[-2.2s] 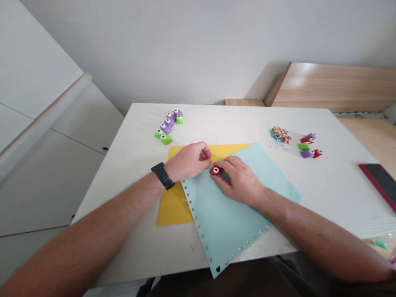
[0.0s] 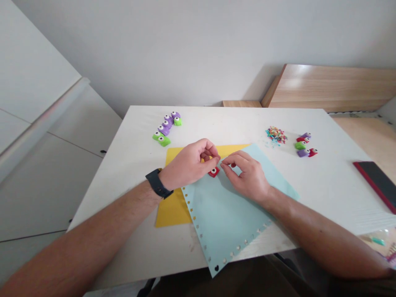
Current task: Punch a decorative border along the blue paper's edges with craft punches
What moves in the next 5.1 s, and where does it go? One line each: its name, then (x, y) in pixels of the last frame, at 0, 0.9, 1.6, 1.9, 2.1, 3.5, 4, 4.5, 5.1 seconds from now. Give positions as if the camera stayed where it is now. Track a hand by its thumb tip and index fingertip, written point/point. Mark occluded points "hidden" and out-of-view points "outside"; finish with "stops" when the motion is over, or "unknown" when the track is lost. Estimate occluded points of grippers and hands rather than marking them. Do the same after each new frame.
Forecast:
red craft punch: (213, 172) (213, 172) (213, 172) (213, 172) (213, 172) (213, 172) (221, 166) (223, 154) (221, 152)
light blue paper sheet: (235, 203) (235, 203) (235, 203) (235, 203) (235, 203) (235, 203) (231, 204) (223, 203) (222, 201)
left hand: (219, 161)/(217, 158) (217, 168)/(217, 165) (219, 166)/(217, 163) (220, 164)/(217, 164) (220, 164)/(217, 163) (196, 178)/(189, 172) (195, 175)/(194, 174) (189, 166)/(189, 168) (195, 165)/(194, 168)
right hand: (225, 165)/(223, 168) (225, 168)/(224, 172) (226, 165)/(226, 168) (227, 164)/(225, 166) (235, 159)/(232, 162) (218, 182)/(217, 165) (224, 167)/(219, 164) (226, 155)/(219, 152) (225, 153)/(218, 150)

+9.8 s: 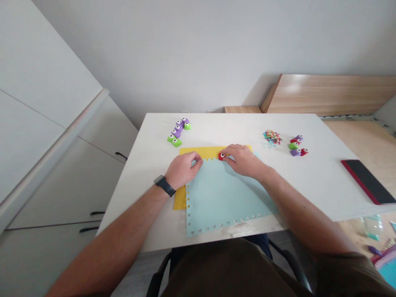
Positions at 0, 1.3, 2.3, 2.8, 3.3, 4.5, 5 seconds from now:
left hand: (202, 161)/(201, 162) (201, 160)/(201, 160) (223, 142)/(220, 145) (220, 146)/(217, 147) stops

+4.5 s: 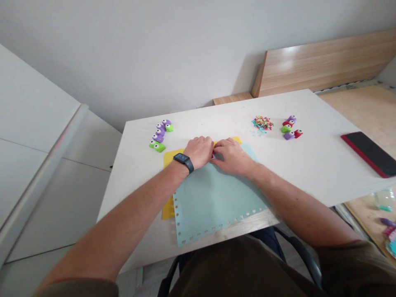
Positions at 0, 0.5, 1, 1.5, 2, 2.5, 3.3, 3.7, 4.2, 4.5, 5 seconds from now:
red craft punch: (212, 155) (212, 154) (211, 155) (209, 154) (208, 153) (207, 151) (202, 146) (200, 148) (200, 150) (192, 152) (199, 158)
left hand: (211, 145)/(209, 147) (211, 144)/(208, 147) (211, 143)/(208, 146) (214, 140)/(209, 150) (211, 158)/(211, 152) (211, 155)/(212, 150) (206, 148)/(205, 143) (205, 150)/(203, 144) (204, 152)/(201, 148) (199, 151)/(198, 151) (205, 159)/(203, 157)

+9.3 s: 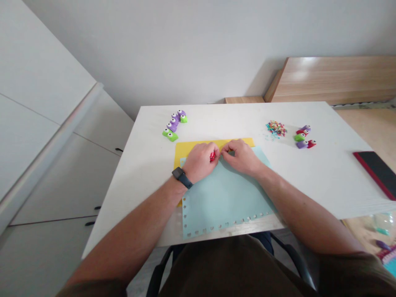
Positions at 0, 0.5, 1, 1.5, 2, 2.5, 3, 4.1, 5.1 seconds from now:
red craft punch: (213, 155) (213, 156) (213, 155) (213, 155) (213, 156) (212, 155) (213, 155) (212, 155) (207, 146)
left hand: (216, 156)/(216, 156) (216, 155)/(216, 157) (216, 155)/(216, 157) (216, 155)/(216, 157) (217, 154)/(216, 156) (217, 156)/(216, 156) (217, 154)/(217, 156) (217, 154)/(215, 154) (210, 152)/(211, 144)
right hand: (225, 152)/(223, 156) (225, 152)/(224, 157) (224, 153)/(223, 157) (224, 153)/(222, 156) (223, 152)/(223, 156) (225, 152)/(223, 155) (225, 152)/(223, 155) (224, 149)/(222, 152) (278, 133)/(275, 132)

